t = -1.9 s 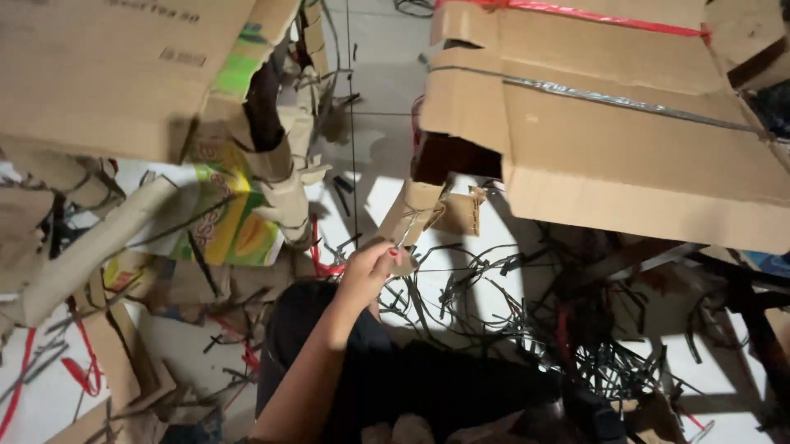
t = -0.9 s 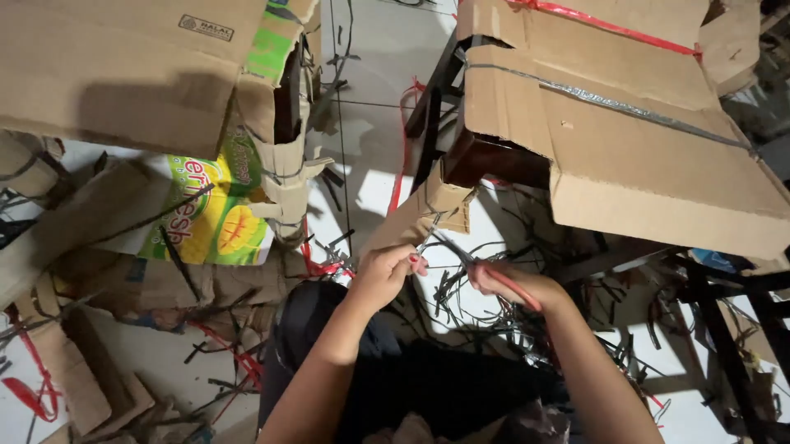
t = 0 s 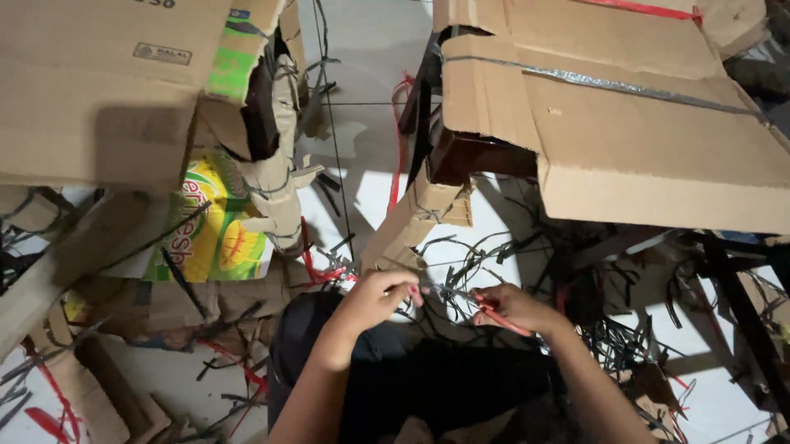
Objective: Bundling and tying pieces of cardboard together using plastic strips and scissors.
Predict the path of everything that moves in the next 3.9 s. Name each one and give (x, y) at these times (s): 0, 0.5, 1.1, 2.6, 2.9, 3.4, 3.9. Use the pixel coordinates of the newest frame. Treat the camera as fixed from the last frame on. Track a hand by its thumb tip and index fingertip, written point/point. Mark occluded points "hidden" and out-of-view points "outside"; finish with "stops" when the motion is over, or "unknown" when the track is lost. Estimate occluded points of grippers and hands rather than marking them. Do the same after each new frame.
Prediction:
red-handled scissors: (481, 308) (476, 330) (474, 307) (495, 317) stops
black plastic strip: (426, 290) (446, 268) (427, 296) (401, 259) (383, 266) (377, 261) (393, 256)
left hand: (418, 284)/(422, 291) (445, 256)/(438, 261) (428, 309)/(425, 286) (386, 255)/(374, 235) (378, 248)/(378, 217) (375, 227)/(362, 214) (375, 242)/(375, 225)
right hand: (473, 323)/(476, 311) (484, 278)/(454, 275) (459, 328)/(456, 320) (399, 259)/(408, 256) (377, 282)/(382, 251) (355, 269)/(372, 245) (404, 266)/(406, 266)

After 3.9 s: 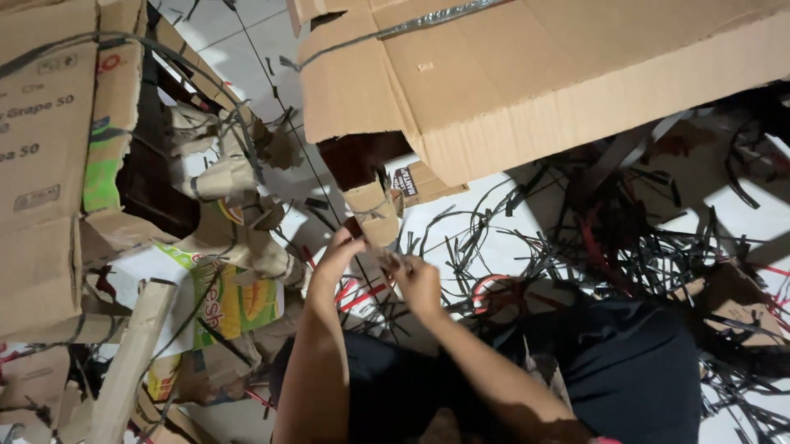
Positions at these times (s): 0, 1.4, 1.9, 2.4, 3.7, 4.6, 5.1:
black plastic strip: (383, 255) (404, 247) (386, 246) (385, 243) (412, 247) (403, 247) (407, 254)
left hand: (365, 248)/(362, 230) (363, 218)/(374, 224) (351, 230)/(352, 223) (367, 229)/(369, 236) (411, 249)/(408, 247) (398, 247)/(396, 251) (410, 262)/(406, 259)
right hand: (390, 265)/(394, 263) (399, 220)/(404, 230) (402, 222)/(396, 219) (401, 229)/(396, 232) (418, 259)/(414, 248) (408, 253)/(404, 253) (408, 257)/(405, 258)

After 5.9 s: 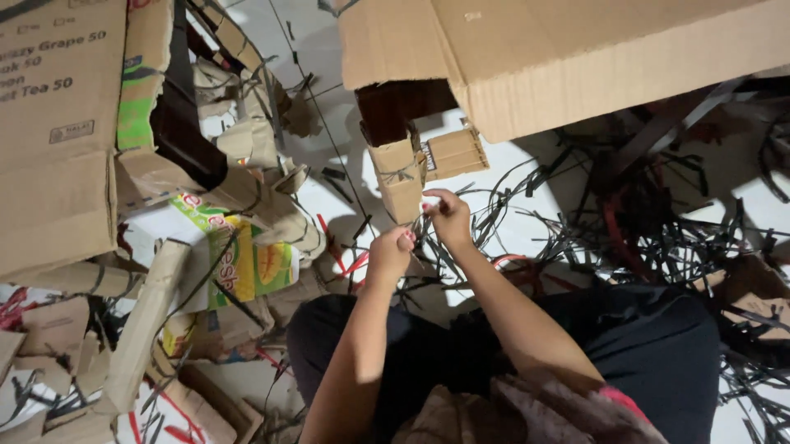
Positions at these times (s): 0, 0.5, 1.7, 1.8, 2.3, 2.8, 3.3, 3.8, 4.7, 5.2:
left hand: (410, 236)/(414, 238) (413, 232)/(415, 232) (414, 223)/(415, 218) (413, 224)/(411, 221) (414, 230)/(411, 221) (410, 231)/(407, 219) (409, 230)/(405, 222) (412, 233)/(409, 232) (411, 236)/(414, 236) (412, 246)/(401, 239)
right hand: (426, 210)/(425, 201) (426, 213)/(424, 218) (426, 227)/(422, 227) (419, 229)/(418, 232) (415, 221)/(419, 219) (414, 231)/(411, 225) (417, 226)/(411, 227) (422, 229)/(418, 222) (421, 219)/(421, 216) (461, 236)/(464, 237)

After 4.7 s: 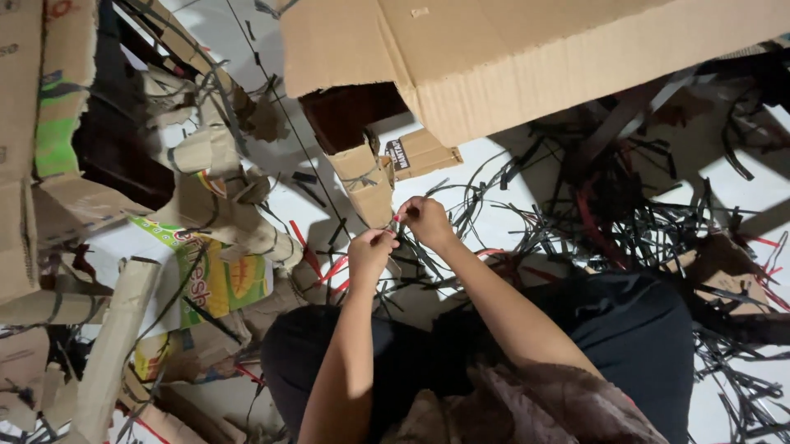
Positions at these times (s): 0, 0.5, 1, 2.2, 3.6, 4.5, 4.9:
red-handled scissors: (496, 257) (496, 257) (458, 267) (453, 294) (242, 373) hidden hidden
rolled cardboard piece: (116, 345) (116, 345) (116, 345) (103, 357) (130, 401) (510, 255) (574, 196)
black plastic strip: (394, 226) (390, 230) (372, 226) (383, 216) stops
left hand: (392, 237)/(395, 237) (393, 247)/(382, 241) (403, 257)/(396, 253) (151, 368)/(141, 362) (197, 430)/(190, 431) (471, 277)/(448, 287) (517, 273)/(522, 255)
right hand: (401, 219)/(401, 217) (443, 234)/(446, 234) (474, 255)/(479, 239) (495, 305)/(484, 288) (285, 397)/(289, 378) (471, 252)/(483, 242) (519, 217)/(531, 200)

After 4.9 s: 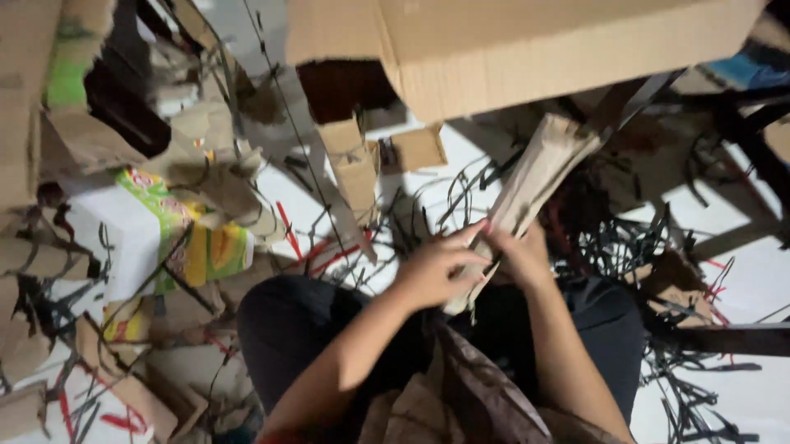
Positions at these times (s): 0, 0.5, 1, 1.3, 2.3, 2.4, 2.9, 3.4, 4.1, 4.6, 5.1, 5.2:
red-handled scissors: hidden hidden (460, 261) (460, 261) (460, 261) (460, 261) (460, 261) (455, 260) (450, 260) (498, 232) (457, 302) (448, 288)
rolled cardboard piece: (518, 203) (525, 187) (517, 198) stops
long black plastic strip: hidden hidden hidden (433, 217) (445, 218) (445, 221) (424, 219) (403, 247) (380, 224) (371, 227) (370, 235) (373, 236)
left hand: (477, 278)/(483, 262) (371, 248)/(359, 218) (385, 217)/(355, 213) (389, 220)/(361, 209) (441, 239)/(433, 217) (439, 237)/(432, 205) (380, 203)/(393, 206) (442, 254)/(437, 243) (412, 218)/(406, 220) (404, 211)/(393, 223) (402, 219)/(386, 229) (406, 222)/(391, 232)
right hand: (489, 231)/(502, 217) (507, 175)/(547, 161) (393, 265)/(394, 248) (434, 226)/(434, 220) (478, 214)/(474, 201) (468, 225)/(463, 208) (490, 243)/(486, 238) (459, 262)/(453, 254) (449, 284)/(471, 261) (477, 256)/(493, 242) (453, 294)/(440, 308) (449, 294)/(431, 293)

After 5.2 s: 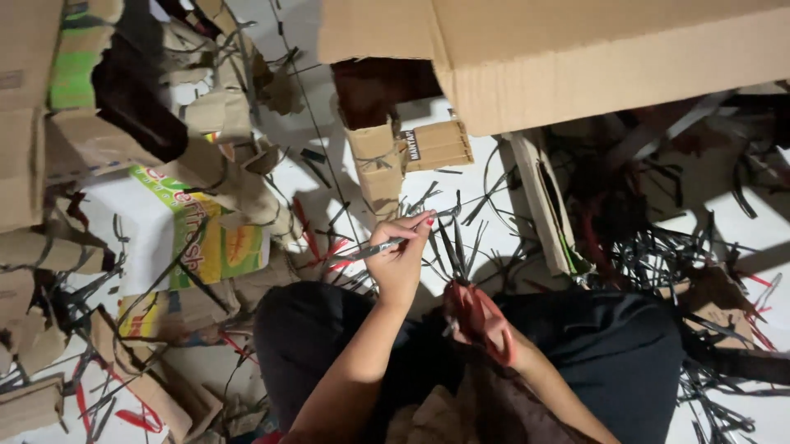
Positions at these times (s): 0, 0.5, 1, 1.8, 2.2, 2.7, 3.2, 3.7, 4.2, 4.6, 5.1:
red-handled scissors: (469, 296) (487, 295) (486, 244) (510, 235) stops
long black plastic strip: (393, 243) (414, 250) (415, 238) (452, 263) (470, 257) (463, 255) (502, 249) (590, 224) (535, 204) (508, 211) (483, 250)
left hand: (429, 227)/(412, 240) (447, 242)/(434, 250) (442, 235)/(419, 230) (457, 264)/(457, 261) (469, 253)/(472, 248) (466, 256)/(474, 251) (511, 243)/(515, 238) (611, 212)/(619, 207) (525, 168)/(534, 173) (497, 185)/(499, 183) (510, 250)/(516, 246)
right hand: (470, 301)/(450, 299) (492, 300)/(476, 323) (479, 259)/(489, 272) (458, 277)/(466, 280) (477, 245)/(476, 253) (465, 248)/(466, 248) (509, 248)/(511, 249) (593, 215)/(584, 210) (539, 227)/(541, 224) (513, 234)/(511, 232) (474, 269)/(478, 274)

